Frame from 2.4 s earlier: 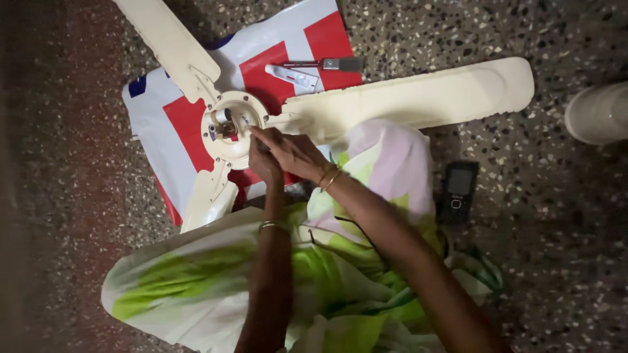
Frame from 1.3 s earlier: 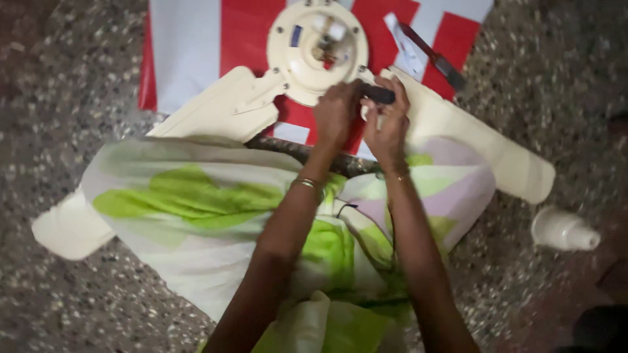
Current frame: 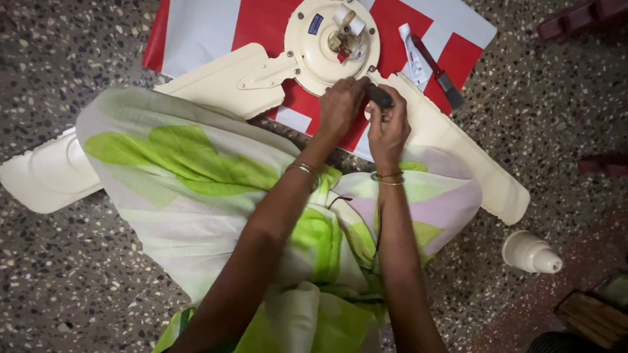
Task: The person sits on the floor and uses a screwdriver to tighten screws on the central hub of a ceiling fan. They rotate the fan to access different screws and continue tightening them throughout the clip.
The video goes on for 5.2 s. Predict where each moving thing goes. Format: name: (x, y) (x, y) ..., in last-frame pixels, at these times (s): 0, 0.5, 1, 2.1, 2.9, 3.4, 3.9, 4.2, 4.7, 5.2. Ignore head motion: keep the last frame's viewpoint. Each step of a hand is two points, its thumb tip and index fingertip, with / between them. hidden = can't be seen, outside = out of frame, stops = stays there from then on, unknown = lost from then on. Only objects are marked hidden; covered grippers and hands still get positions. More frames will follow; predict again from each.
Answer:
right hand: (376, 104)/(386, 86) (374, 99)/(381, 79) (369, 95)/(379, 75) (371, 93)/(382, 81) (364, 93)/(376, 78) stops

